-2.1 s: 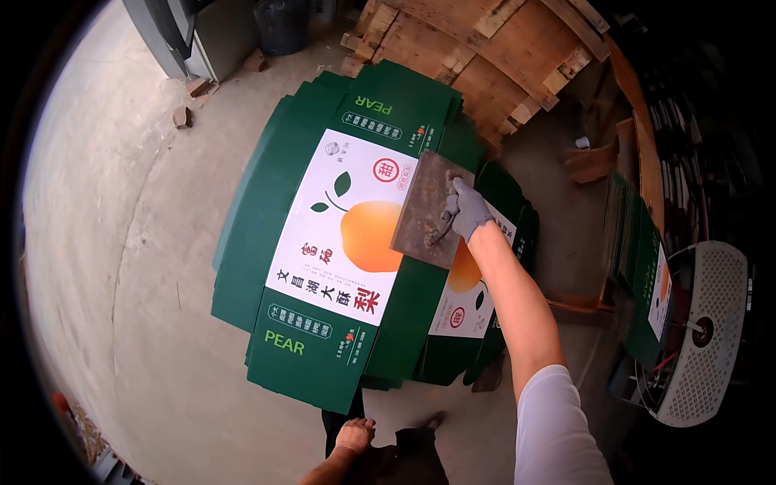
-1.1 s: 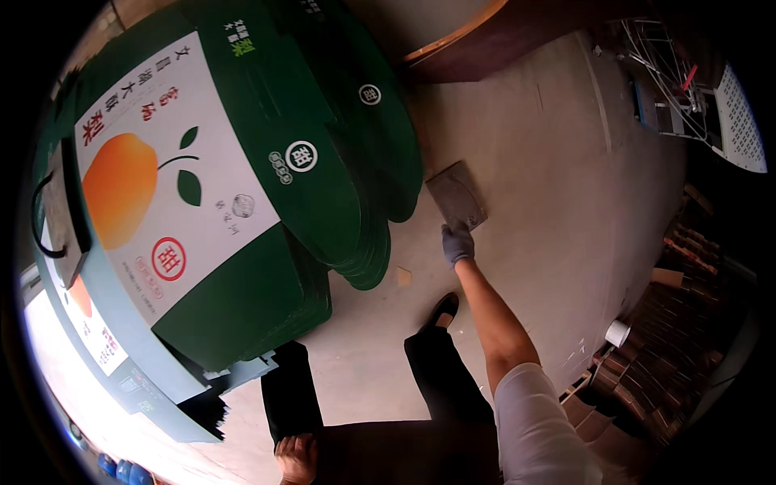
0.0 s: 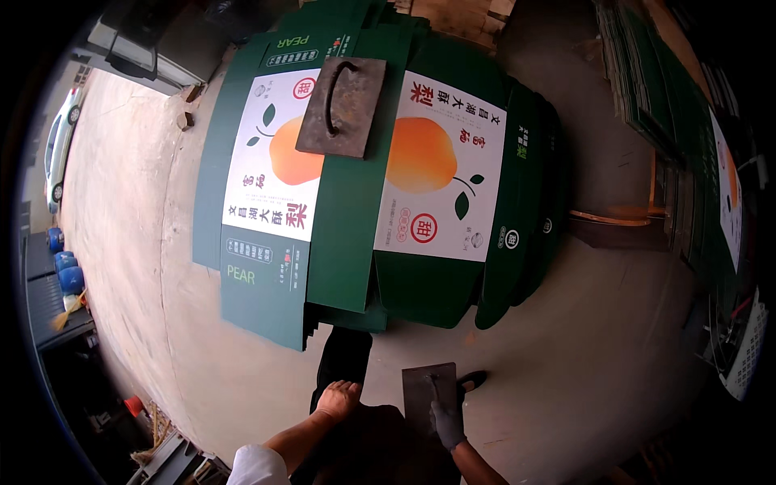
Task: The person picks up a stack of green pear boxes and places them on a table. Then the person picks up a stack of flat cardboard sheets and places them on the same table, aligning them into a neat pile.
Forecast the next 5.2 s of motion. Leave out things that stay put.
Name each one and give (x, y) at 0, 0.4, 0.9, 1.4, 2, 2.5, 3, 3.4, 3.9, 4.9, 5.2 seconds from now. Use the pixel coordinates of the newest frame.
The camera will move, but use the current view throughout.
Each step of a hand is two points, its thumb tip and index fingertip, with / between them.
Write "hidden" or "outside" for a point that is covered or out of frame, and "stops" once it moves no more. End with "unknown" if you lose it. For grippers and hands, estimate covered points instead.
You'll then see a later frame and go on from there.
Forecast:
metal weight plate with handle: (429, 398) (349, 328) (309, 211) (310, 211) (317, 215) (321, 227) stops
stack of flat green pear boxes: (706, 176) (706, 176) (706, 176) (706, 176) (706, 176) (706, 176) (706, 176) (706, 176) (705, 192) (680, 186) (678, 192)
left hand: (356, 394)/(356, 390) (315, 373)/(317, 370) (285, 391)/(290, 389) (293, 386)/(299, 386) (289, 392)/(295, 392) (290, 376)/(295, 377) (308, 340)/(305, 337) (579, 366)/(566, 357) (699, 266)/(686, 261) (671, 288)/(655, 271) (665, 302)/(647, 292)
right hand: (432, 402)/(432, 412) (382, 322)/(380, 341) (337, 184)/(333, 203) (319, 192)/(315, 205) (327, 195)/(325, 207) (336, 226)/(353, 238) (510, 452)/(503, 449) (542, 456)/(533, 451) (606, 438)/(612, 436) (737, 225)/(735, 226) (732, 189)/(726, 184)

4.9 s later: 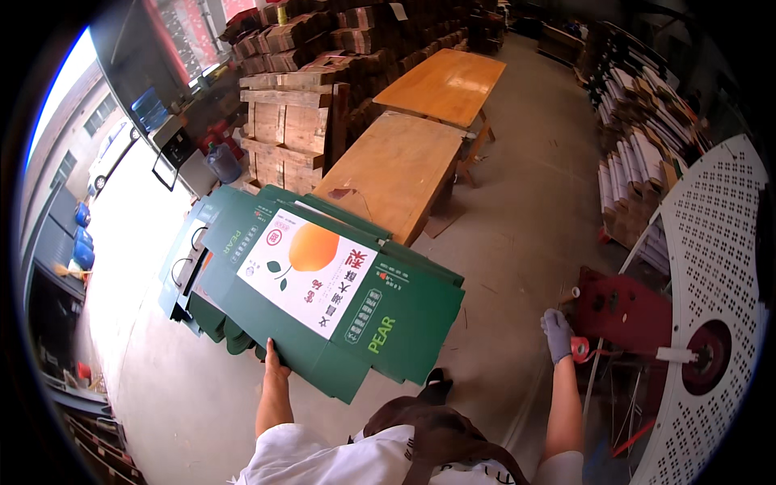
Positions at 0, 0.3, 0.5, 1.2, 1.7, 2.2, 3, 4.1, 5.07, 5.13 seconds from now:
stack of flat green pear boxes: (315, 281) (312, 284) (313, 278) (308, 264) (302, 266) (311, 271) (318, 271) (301, 252) (349, 184) (349, 184)
left hand: (264, 339)/(279, 337) (263, 350)/(277, 352) (258, 347)/(273, 347) (252, 348)/(265, 348) (256, 337)/(267, 339) (276, 324)/(266, 336) (273, 323)/(260, 329) (289, 365)/(305, 364) (462, 253)/(450, 242) (463, 262)/(452, 254)
right hand: (545, 322)/(543, 324) (476, 274)/(479, 272) (406, 235)/(411, 233) (351, 224)/(358, 223) (345, 224)/(348, 234) (346, 211)/(347, 227) (346, 212)/(350, 228) (361, 244)/(365, 247) (540, 272)/(539, 280) (541, 264)/(539, 273)

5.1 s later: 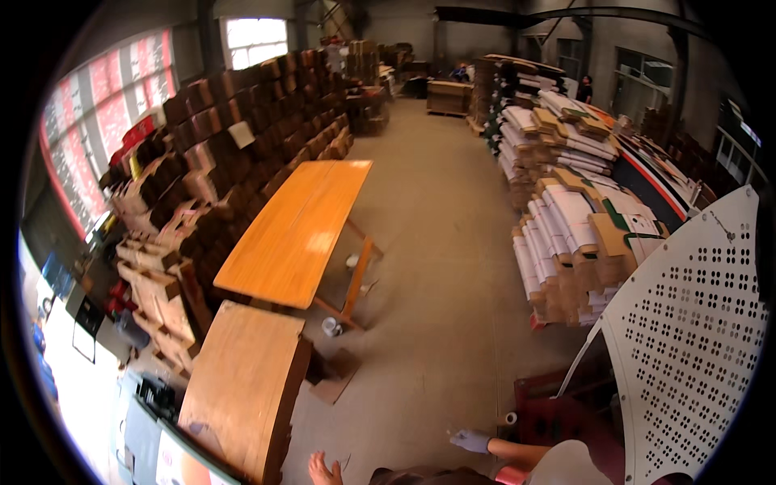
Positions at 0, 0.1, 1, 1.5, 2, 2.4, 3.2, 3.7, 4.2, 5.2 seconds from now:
left hand: (336, 464)/(321, 454) (347, 463)/(335, 454) (423, 259)/(418, 264) (396, 254)/(392, 258) (418, 163)/(415, 167) (406, 185)/(405, 188) (444, 99)/(449, 101) (445, 96)/(447, 97) (443, 93)/(443, 94) (450, 83)/(451, 84)
right hand: (446, 442)/(451, 442) (446, 431)/(451, 434) (511, 290)/(511, 294) (485, 224)/(485, 225) (491, 200)/(494, 202) (444, 134)/(444, 138) (477, 123)/(476, 127) (468, 107)/(469, 110) (466, 97)/(466, 99) (469, 84)/(470, 86)

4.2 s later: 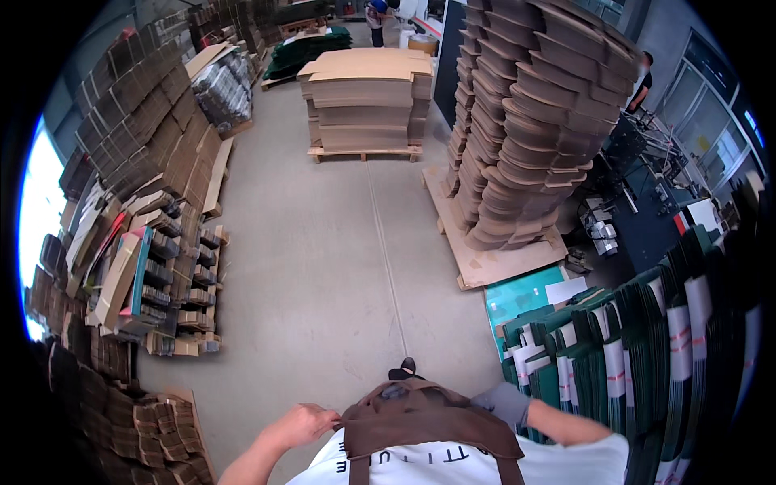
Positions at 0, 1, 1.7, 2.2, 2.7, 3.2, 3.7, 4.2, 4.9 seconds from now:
stack of brown die-cut cardboard sheets: (564, 18) (564, 18) (564, 18) (575, 25) (585, 22) (585, 29) (606, 20) (531, 28) (527, 32)
left hand: (331, 422)/(335, 418) (353, 134)/(364, 133) outside outside outside outside outside outside outside
right hand: (476, 415)/(476, 411) (469, 142)/(468, 140) (546, 11)/outside (544, 1)/outside outside (560, 1)/outside outside (503, 0)/outside (491, 35)/outside

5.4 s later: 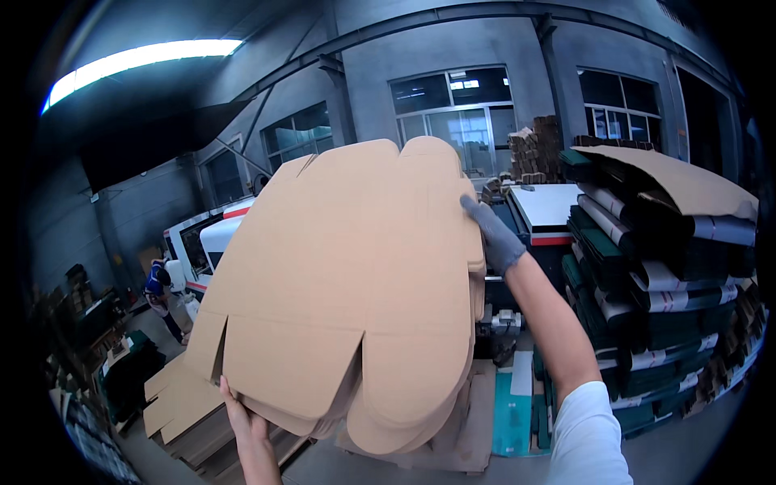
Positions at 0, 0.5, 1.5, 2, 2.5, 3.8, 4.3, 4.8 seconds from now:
left hand: (219, 374)/(237, 363) (269, 409)/(285, 395) unknown
right hand: (467, 197)/(461, 200) (462, 254)/(465, 246) unknown

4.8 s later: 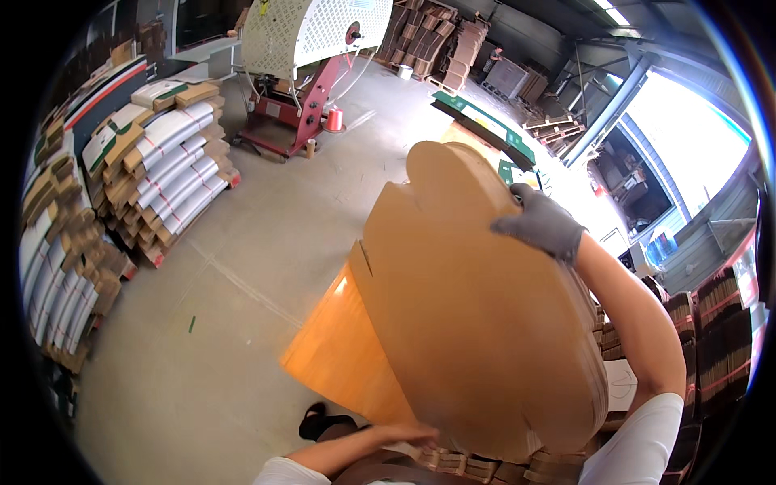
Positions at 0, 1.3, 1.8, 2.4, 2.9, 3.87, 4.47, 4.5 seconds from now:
stack of brown die-cut cardboard sheets: (479, 315) (469, 335) (467, 312) (449, 327) (473, 299) (459, 295) (387, 352) (388, 351)
left hand: (434, 432)/(436, 439) (357, 187)/(366, 193) (339, 187)/(353, 192) (347, 225)/(353, 224) (365, 212)/(370, 223) (376, 204)/(375, 215) (312, 284)/(299, 302) (312, 283)/(299, 300)
right hand: (494, 224)/(512, 192) (556, 473)/(551, 457) (534, 440)/(534, 429) (547, 426)/(548, 414) (551, 430)/(551, 414) (586, 368)/(572, 361) (503, 367)/(483, 377) (503, 368)/(483, 377)

